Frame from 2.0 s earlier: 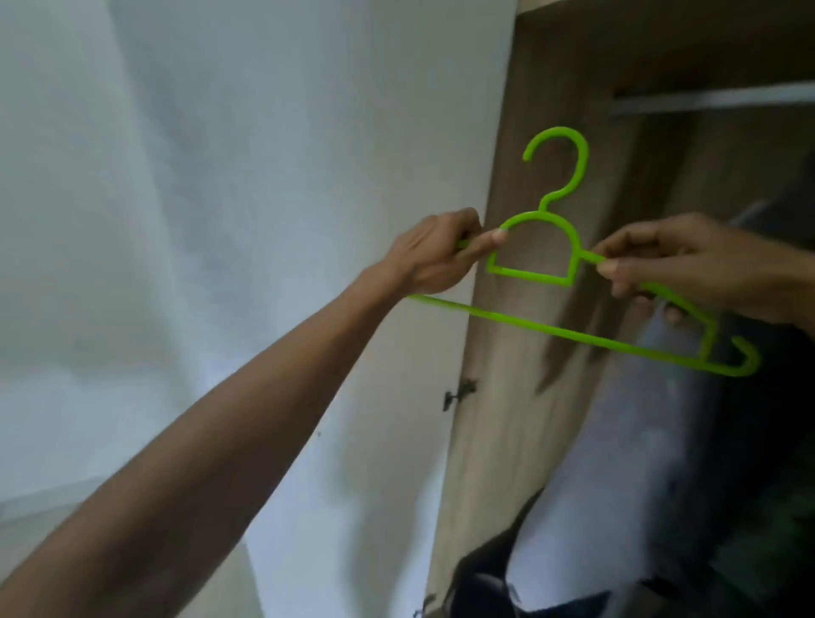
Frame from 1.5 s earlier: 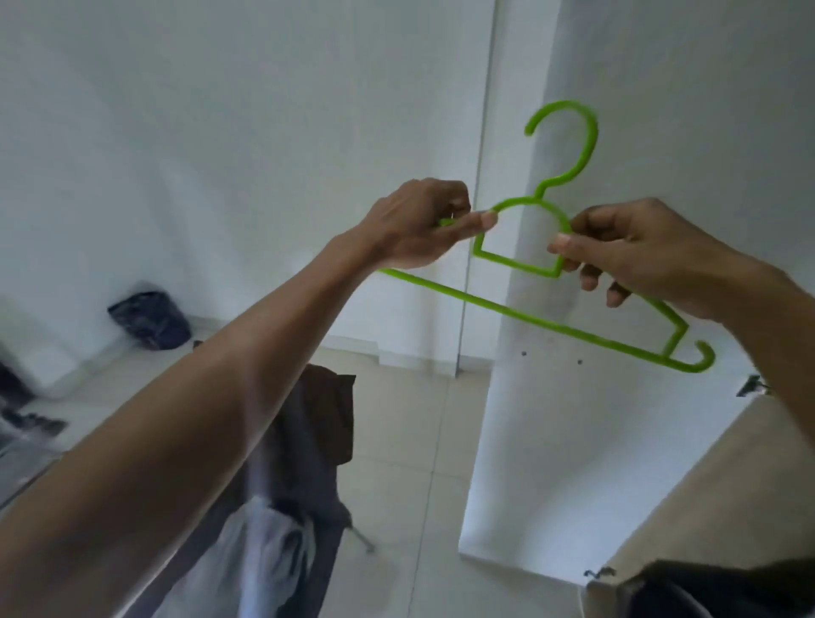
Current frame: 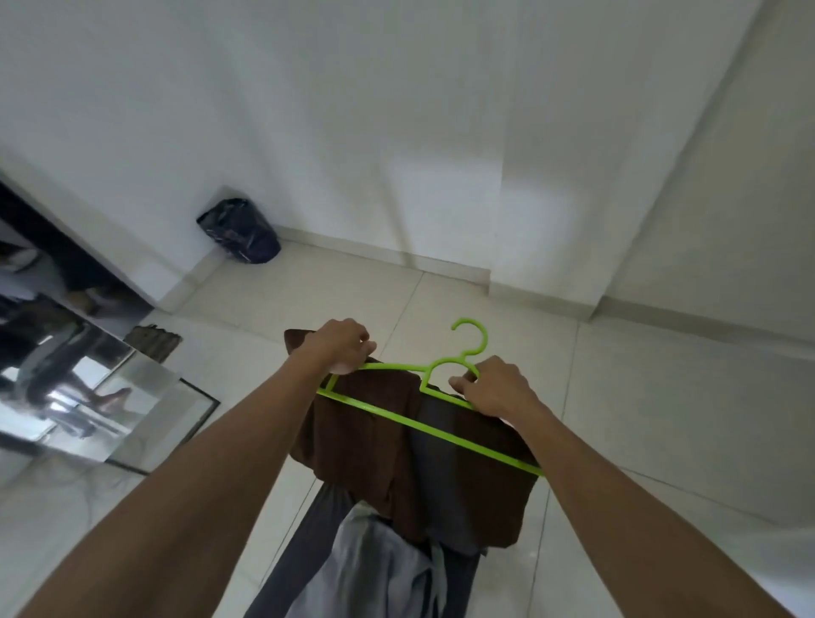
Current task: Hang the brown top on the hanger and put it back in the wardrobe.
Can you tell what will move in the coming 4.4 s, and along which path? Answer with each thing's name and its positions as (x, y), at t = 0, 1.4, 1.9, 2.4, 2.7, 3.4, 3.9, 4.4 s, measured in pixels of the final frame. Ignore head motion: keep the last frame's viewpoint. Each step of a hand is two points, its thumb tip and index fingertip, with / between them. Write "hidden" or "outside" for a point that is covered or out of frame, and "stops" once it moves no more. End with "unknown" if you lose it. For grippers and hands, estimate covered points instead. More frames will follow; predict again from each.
green plastic hanger: (439, 395) outside hidden hidden hidden hidden outside hidden
brown long-sleeved top: (401, 452) outside hidden hidden hidden hidden hidden hidden
left hand: (373, 341)/(363, 345) outside unknown
right hand: (448, 381)/(467, 388) outside unknown

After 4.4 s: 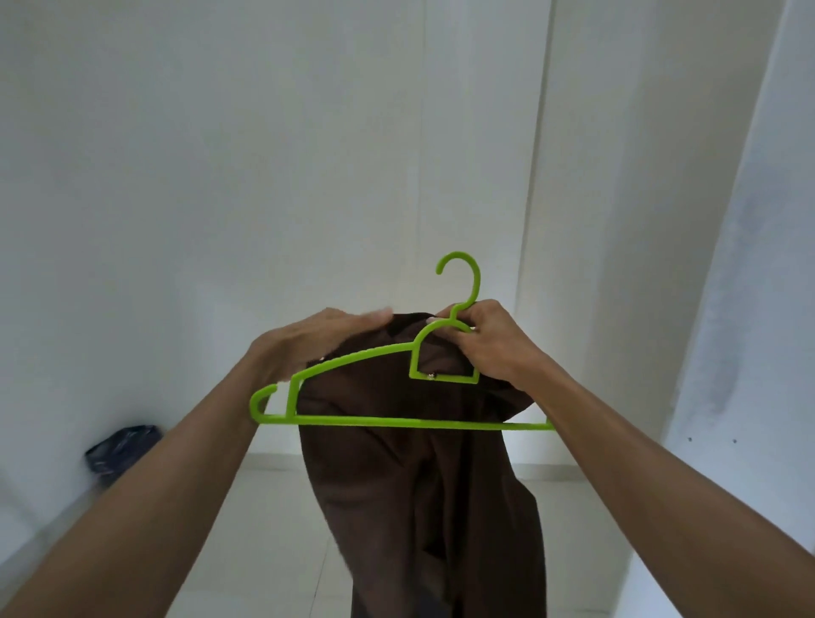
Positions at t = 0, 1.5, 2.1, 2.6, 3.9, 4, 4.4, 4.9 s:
green plastic hanger: (439, 378) (426, 357) (413, 342) (406, 308) (390, 332) (402, 343) (409, 327) (416, 292)
brown long-sleeved top: (427, 478) (313, 459) (367, 447) (376, 453) (413, 465) (408, 464) (417, 457) (421, 447)
left hand: (393, 317)/(384, 355) (353, 299)/(349, 315) (400, 280)/(395, 305) (386, 271)/(384, 280) (384, 317)/(379, 330) (401, 323)/(391, 335) (408, 271)/(387, 300) (356, 327)/(328, 301)
right hand: (433, 322)/(424, 328) (422, 296)/(420, 315) (415, 265)/(405, 291) (434, 277)/(454, 280) (515, 310)/(506, 316) (493, 293)/(486, 307) (468, 324)/(466, 308) (491, 277)/(494, 287)

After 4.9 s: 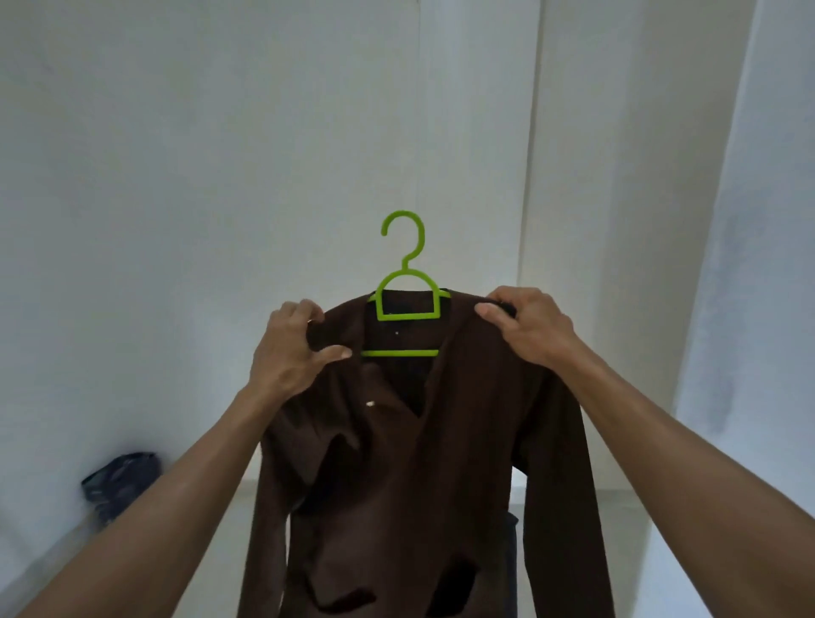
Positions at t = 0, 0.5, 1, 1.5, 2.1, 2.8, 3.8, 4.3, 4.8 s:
green plastic hanger: (407, 317) (439, 306) (456, 308) (439, 301) (440, 313) (444, 315) (482, 303) (487, 321) (644, 368)
brown long-sleeved top: (414, 471) (440, 461) (438, 462) (436, 447) (422, 452) (440, 460) (463, 470) (480, 483) (603, 546)
left hand: (350, 352)/(323, 327) (330, 337)/(317, 335) (331, 291)/(336, 303) (354, 279)/(344, 303) (357, 289)/(358, 303) (367, 296)/(372, 307) (365, 325)/(379, 293) (420, 300)/(416, 315) (566, 332)/(559, 344)
right hand: (480, 301)/(483, 312) (512, 294)/(516, 310) (529, 299)/(532, 312) (524, 291)/(527, 317) (497, 306)/(493, 316) (502, 300)/(504, 312) (543, 297)/(542, 305) (551, 306)/(553, 317) (726, 366)/(740, 378)

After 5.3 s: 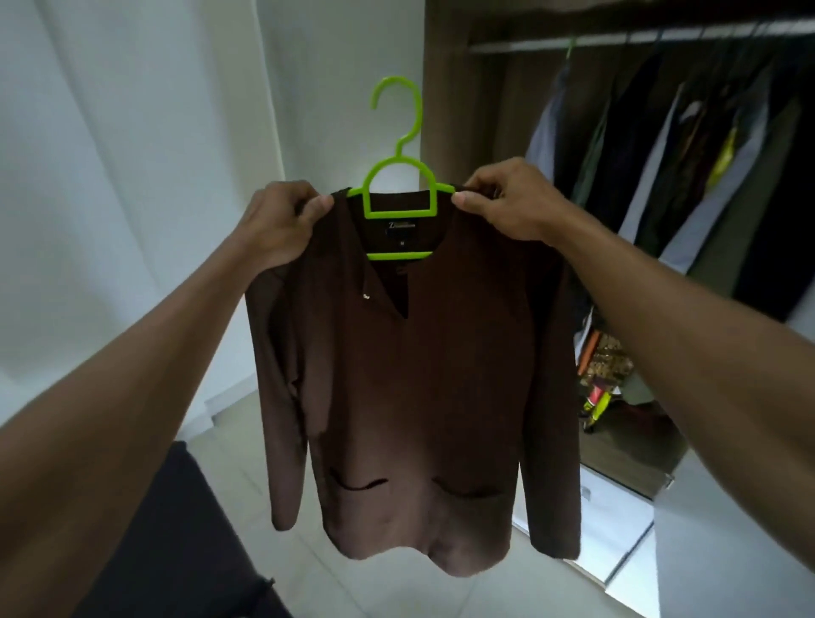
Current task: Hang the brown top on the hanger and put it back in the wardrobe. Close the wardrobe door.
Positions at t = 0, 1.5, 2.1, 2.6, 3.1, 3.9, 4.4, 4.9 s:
green plastic hanger: (400, 214) (499, 114) (526, 88) (535, 80) (532, 63) (527, 67) stops
brown long-sleeved top: (414, 382) (510, 184) (521, 155) (522, 148) (500, 164) (486, 164) (504, 151) (504, 151)
left hand: (327, 194)/(319, 213) (471, 104)/(470, 113) (503, 76)/(499, 81) (516, 50)/(520, 30) (513, 49)/(519, 31) (498, 63)/(503, 40) (436, 100)/(435, 80) (327, 117)/(317, 103)
right hand: (454, 195)/(460, 204) (519, 91)/(515, 82) (529, 64)/(524, 67) (527, 54)/(545, 47) (508, 82)/(519, 79) (506, 84)/(512, 83) (476, 91)/(472, 76) (372, 78)/(359, 61)

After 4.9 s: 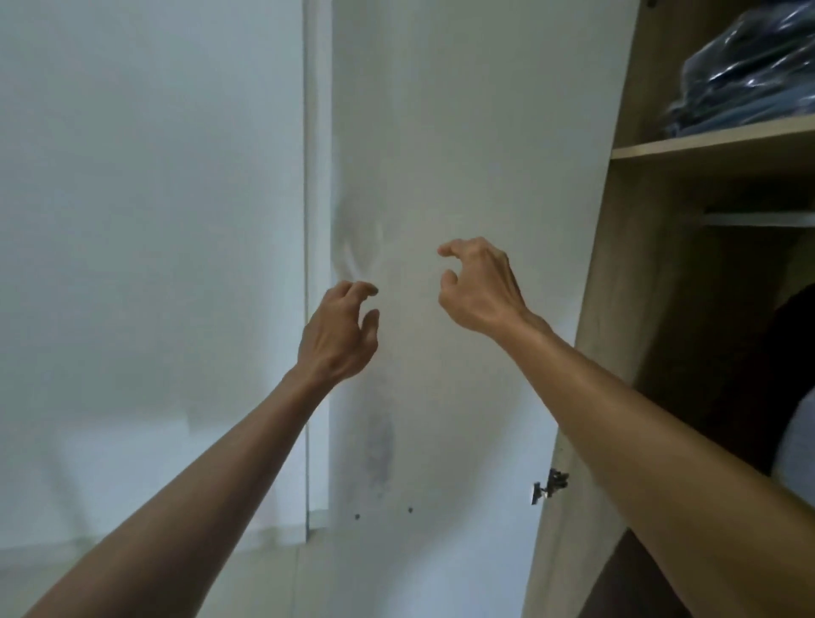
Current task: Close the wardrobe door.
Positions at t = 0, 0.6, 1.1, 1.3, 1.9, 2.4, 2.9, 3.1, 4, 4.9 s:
white wardrobe door with blue sticker: (452, 344) (430, 282) (479, 308) (561, 300) (704, 272) (734, 278) (702, 298) (714, 310) stops
left hand: (375, 310)/(374, 290) (326, 286)/(352, 311) (437, 315)/(455, 323) (553, 342)/(556, 284) outside outside outside outside unknown
right hand: (448, 269)/(443, 246) (329, 243)/(318, 217) (423, 185)/(428, 173) (573, 178)/(577, 128) outside outside outside unknown

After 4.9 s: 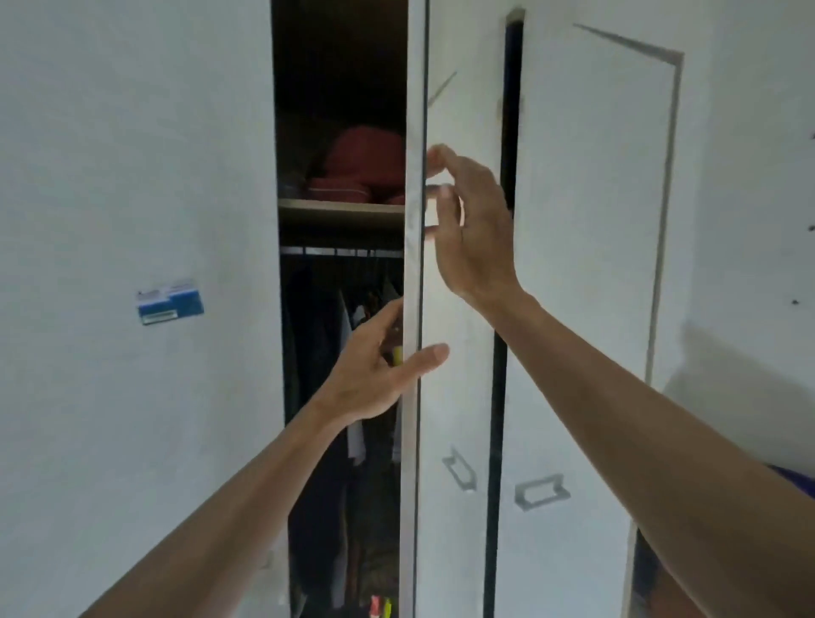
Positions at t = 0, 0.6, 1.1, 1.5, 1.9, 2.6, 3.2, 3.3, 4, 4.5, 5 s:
mirrored wardrobe door: (452, 325) (402, 301) (401, 306) (391, 327) (391, 327) (391, 327) (391, 327) (391, 327) hidden hidden hidden
plain white wardrobe door: (583, 293) (583, 293) (583, 293) (583, 293) (583, 293) (577, 346) (699, 378) (720, 374) (763, 353) stops
left hand: (443, 347)/(433, 310) (316, 326)/(294, 256) (294, 328)/(285, 268) (404, 343)/(390, 307) (515, 375)/(492, 340) (541, 348)/(532, 344) (760, 423)/(702, 346) (814, 430)/(740, 339) outside outside outside
right hand: (455, 187)/(438, 152) (345, 288)/(335, 221) (358, 308)/(334, 267) (451, 320)/(434, 292) (533, 326)/(518, 302) (531, 301)/(532, 285) (720, 304)/(713, 263) (771, 313)/(765, 263) outside outside outside

